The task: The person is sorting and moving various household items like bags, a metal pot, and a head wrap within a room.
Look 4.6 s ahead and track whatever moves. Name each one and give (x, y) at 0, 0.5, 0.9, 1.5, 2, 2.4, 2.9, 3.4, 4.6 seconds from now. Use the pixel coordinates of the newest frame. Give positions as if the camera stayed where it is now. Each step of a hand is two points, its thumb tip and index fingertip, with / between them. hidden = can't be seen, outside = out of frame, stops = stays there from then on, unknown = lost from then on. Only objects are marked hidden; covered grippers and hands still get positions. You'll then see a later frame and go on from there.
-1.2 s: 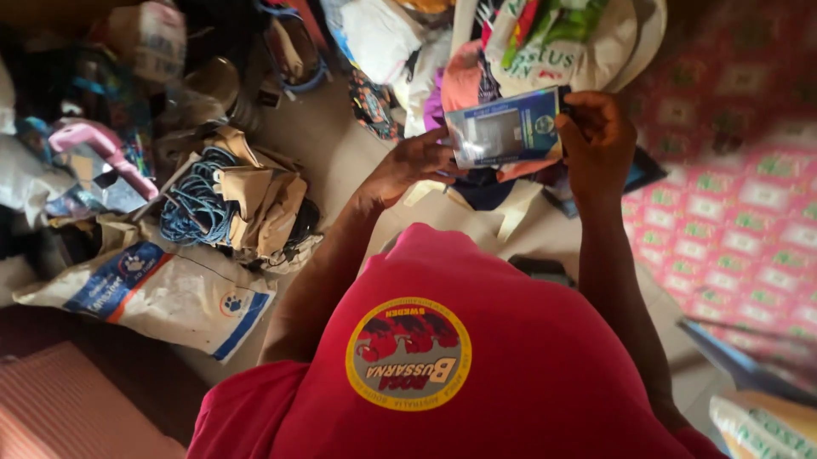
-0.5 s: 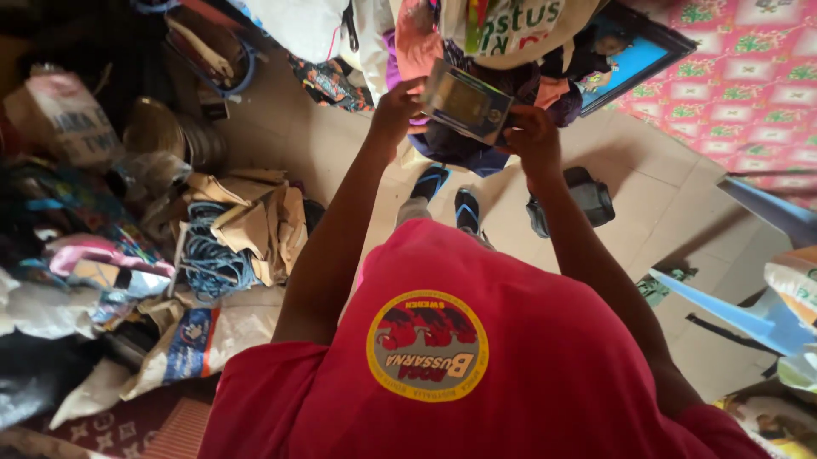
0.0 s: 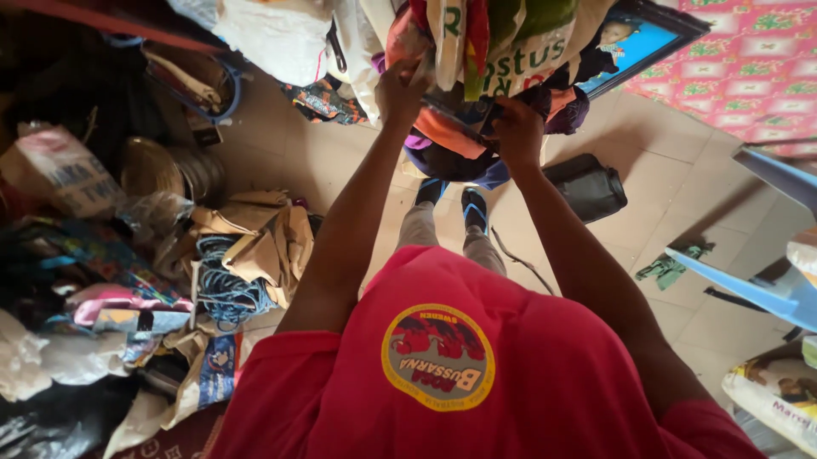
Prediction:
left hand: (427, 78)/(419, 61) (423, 67)/(414, 43) (389, 64)/(391, 55) (450, 92)/(491, 78) outside outside outside outside outside
right hand: (494, 122)/(495, 104) (494, 115)/(497, 112) (508, 144)/(511, 127) (665, 331)/(651, 293) outside outside outside outside outside

